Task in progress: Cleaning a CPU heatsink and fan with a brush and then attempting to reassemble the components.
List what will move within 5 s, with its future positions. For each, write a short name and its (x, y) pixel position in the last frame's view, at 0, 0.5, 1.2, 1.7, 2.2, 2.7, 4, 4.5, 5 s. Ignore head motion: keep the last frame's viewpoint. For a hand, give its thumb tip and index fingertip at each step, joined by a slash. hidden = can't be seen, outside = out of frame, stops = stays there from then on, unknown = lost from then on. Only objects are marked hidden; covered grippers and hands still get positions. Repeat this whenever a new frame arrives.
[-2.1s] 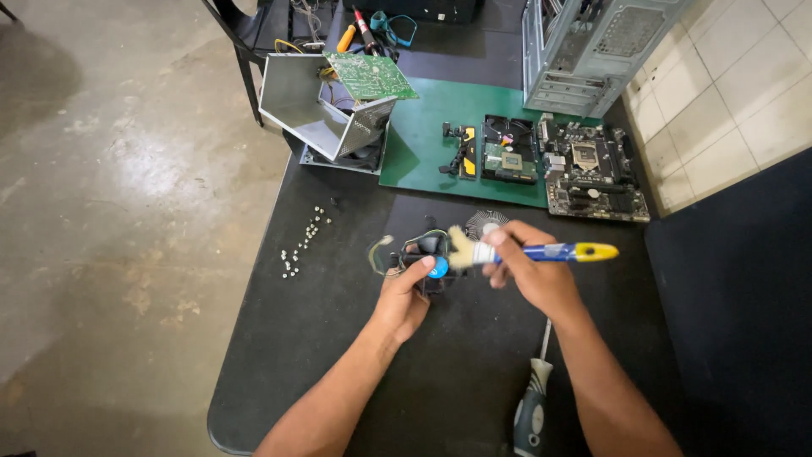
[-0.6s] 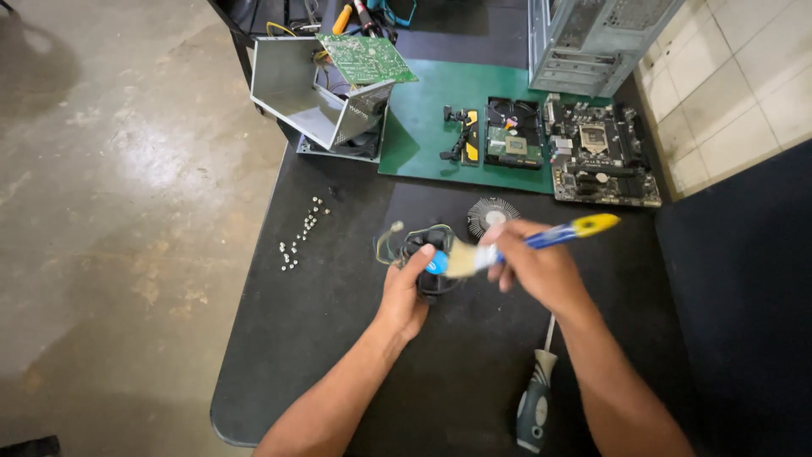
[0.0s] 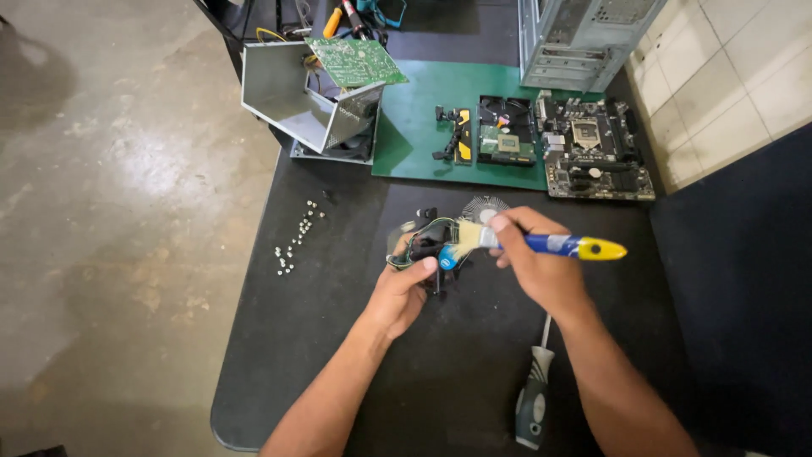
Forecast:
blue and yellow paintbrush: (540, 242) (535, 253) (532, 255) (621, 240) (537, 260) (568, 239) (572, 268) stops
black CPU fan: (435, 251) (425, 254) (439, 260) (419, 243) (421, 247) (447, 259) (420, 269) (427, 261) (415, 257)
left hand: (440, 257)/(430, 236) (426, 257)/(413, 238) (441, 261)/(427, 248) (408, 239)/(414, 221) (443, 260)/(425, 232) (449, 288)/(456, 253) (395, 236)/(405, 218) (391, 222)/(434, 222) (380, 216)/(429, 212)
right hand: (496, 221)/(485, 226) (487, 247)/(480, 255) (493, 253)/(486, 262) (593, 196)/(595, 184) (493, 246)/(486, 232) (533, 205)/(525, 197) (470, 300)/(470, 257) (448, 289)/(446, 286) (480, 251)/(495, 195)

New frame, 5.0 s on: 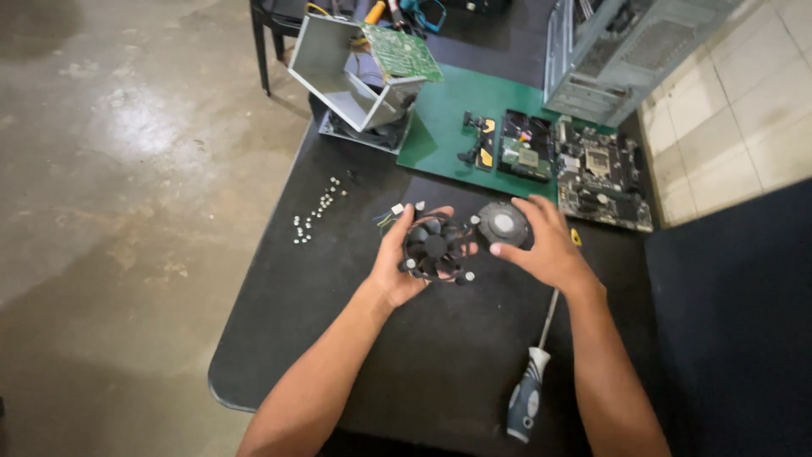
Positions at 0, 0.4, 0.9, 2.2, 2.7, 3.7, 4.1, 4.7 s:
black CPU fan: (435, 246) (440, 255) (449, 258) (456, 270) stops
round finned aluminum heatsink: (502, 226) (499, 225) (503, 233) (471, 274) (468, 274) (466, 280) stops
left hand: (410, 201)/(453, 206) (429, 218)/(433, 220) (439, 232)/(447, 222) (433, 224)/(462, 234) (443, 241)/(459, 222) (446, 240)/(454, 231) stops
right hand: (495, 251)/(515, 202) (471, 252)/(496, 200) (475, 266)/(510, 197) (459, 298)/(458, 250) (451, 303)/(461, 255) (450, 309)/(464, 249) (448, 305)/(460, 251) (445, 301)/(457, 254)

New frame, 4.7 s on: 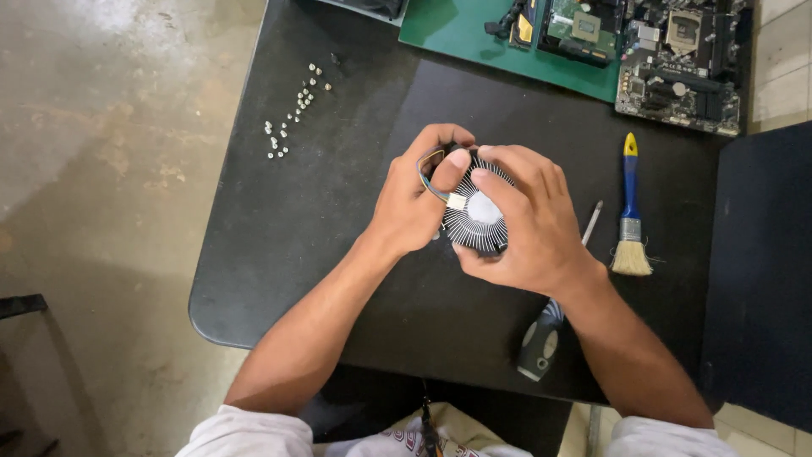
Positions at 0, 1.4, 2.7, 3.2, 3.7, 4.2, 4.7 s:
black CPU fan: (467, 198) (469, 187) (467, 197) (474, 185) (466, 187) (460, 203) (450, 207)
round finned aluminum heatsink: (482, 206) (474, 189) (474, 189) (478, 180) (469, 183) (463, 198) (455, 202)
left hand: (462, 153)/(472, 150) (452, 169)/(464, 138) (437, 238)/(490, 142) (451, 225)/(489, 125) (474, 239)/(478, 140) (462, 252)/(485, 169) (445, 252)/(480, 176)
right hand: (458, 234)/(478, 177) (488, 206)/(492, 140) (445, 231)/(479, 143) (449, 231)/(490, 131) (508, 176)/(490, 141) (491, 186)/(482, 169) (484, 189)/(477, 176)

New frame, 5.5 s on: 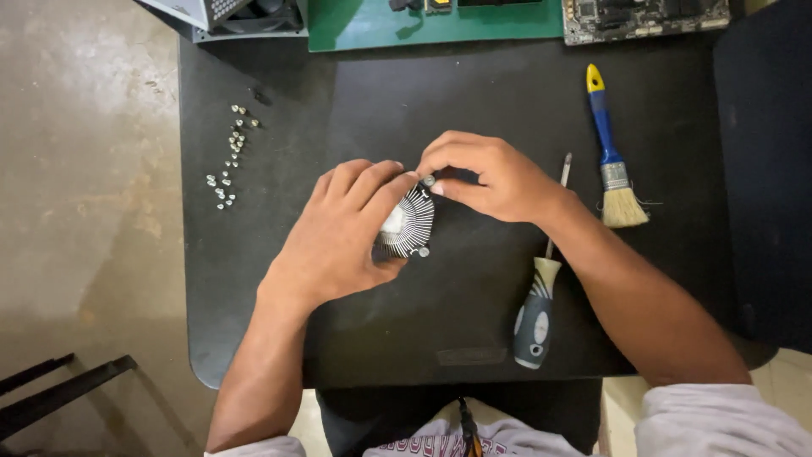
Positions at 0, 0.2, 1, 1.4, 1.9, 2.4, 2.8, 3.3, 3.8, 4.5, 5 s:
black CPU fan: (398, 221) (401, 219) (401, 212) (401, 213) (395, 218) (395, 220) (394, 220) (393, 208) (388, 217) (420, 238) (423, 239)
round finned aluminum heatsink: (395, 218) (397, 217) (396, 210) (395, 210) (389, 216) (388, 216) (387, 218) (387, 210) (385, 217) (420, 236) (419, 237)
left hand: (393, 264)/(410, 180) (392, 262)/(413, 180) (394, 250)/(412, 171) (400, 259)/(409, 168) (406, 267)/(414, 171) (403, 271)/(410, 173) (399, 269)/(408, 177) (409, 247)/(395, 162) (415, 252)/(396, 175) (411, 268)/(443, 201) (421, 265)/(442, 209)
right hand: (433, 183)/(418, 176) (434, 182)/(419, 175) (436, 175)/(421, 168) (434, 178)/(421, 171) (427, 187)/(415, 179) (426, 190)/(424, 185) (426, 189)/(421, 186) (443, 178)/(429, 160) (424, 255)/(439, 238) (463, 220)/(440, 194) (455, 215)/(453, 205)

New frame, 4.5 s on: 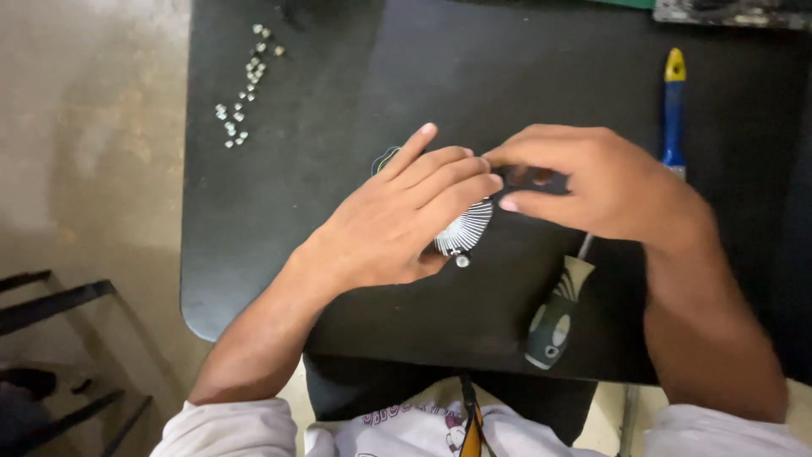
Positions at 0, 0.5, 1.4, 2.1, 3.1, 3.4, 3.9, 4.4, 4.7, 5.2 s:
black CPU fan: (457, 218) (460, 220) (464, 225) (466, 224) (455, 220) (435, 203) (435, 203) (435, 203) (435, 203) (424, 209)
round finned aluminum heatsink: (454, 216) (453, 217) (456, 226) (456, 227) (450, 228) (395, 167) (446, 147) (459, 157) (466, 174) (444, 202)
left hand: (435, 247)/(491, 182) (447, 246)/(488, 190) (453, 261)/(486, 192) (455, 271)/(485, 195) (450, 273)/(484, 182) (411, 198)/(393, 99) (397, 153)/(404, 109) (432, 172)/(431, 170) (383, 120)/(392, 124) (393, 173)/(410, 166)
right hand: (507, 205)/(484, 172) (497, 198)/(496, 186) (502, 193)/(504, 192) (499, 191)/(497, 188) (488, 196)/(481, 185) (508, 169)/(493, 114) (502, 170)/(493, 123) (446, 238)/(479, 98) (448, 224)/(459, 115) (453, 239)/(419, 178)

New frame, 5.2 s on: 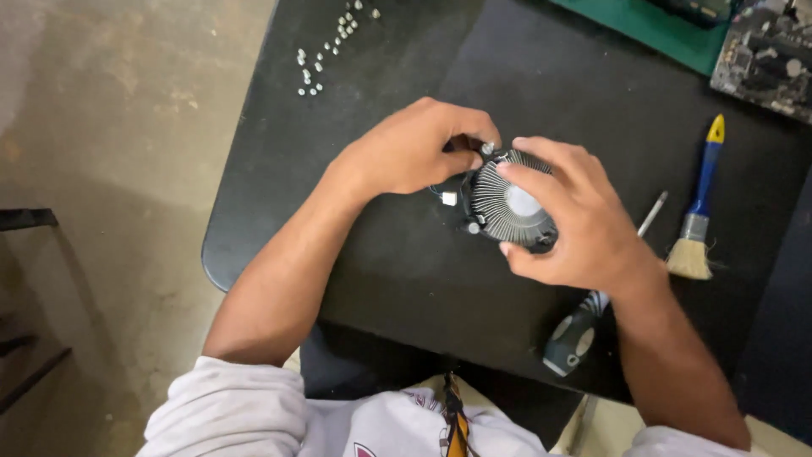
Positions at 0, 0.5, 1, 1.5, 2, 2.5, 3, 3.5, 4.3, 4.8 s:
black CPU fan: (505, 201) (518, 195) (515, 186) (488, 208) (489, 212) (480, 213) (490, 208) (490, 216) (496, 217) (500, 219)
round finned aluminum heatsink: (518, 199) (523, 197) (525, 188) (506, 209) (509, 212) (504, 214) (517, 217) (524, 213) (528, 215) (536, 218)
left hand: (470, 159)/(491, 157) (473, 235)/(460, 202) (464, 209)/(448, 198) (458, 168)/(479, 173) (455, 169)/(477, 178) (452, 170)/(475, 173) (458, 168)/(478, 174) (461, 173)/(453, 180) (464, 177)/(460, 186) (469, 176)/(454, 181)
right hand: (510, 236)/(505, 170) (505, 235)/(513, 164) (498, 225)/(522, 165) (506, 254)/(494, 186) (476, 249)/(497, 161) (472, 251)/(498, 162) (505, 275)/(535, 174) (502, 249)/(506, 167) (504, 260)/(507, 175) (520, 263)/(511, 183)

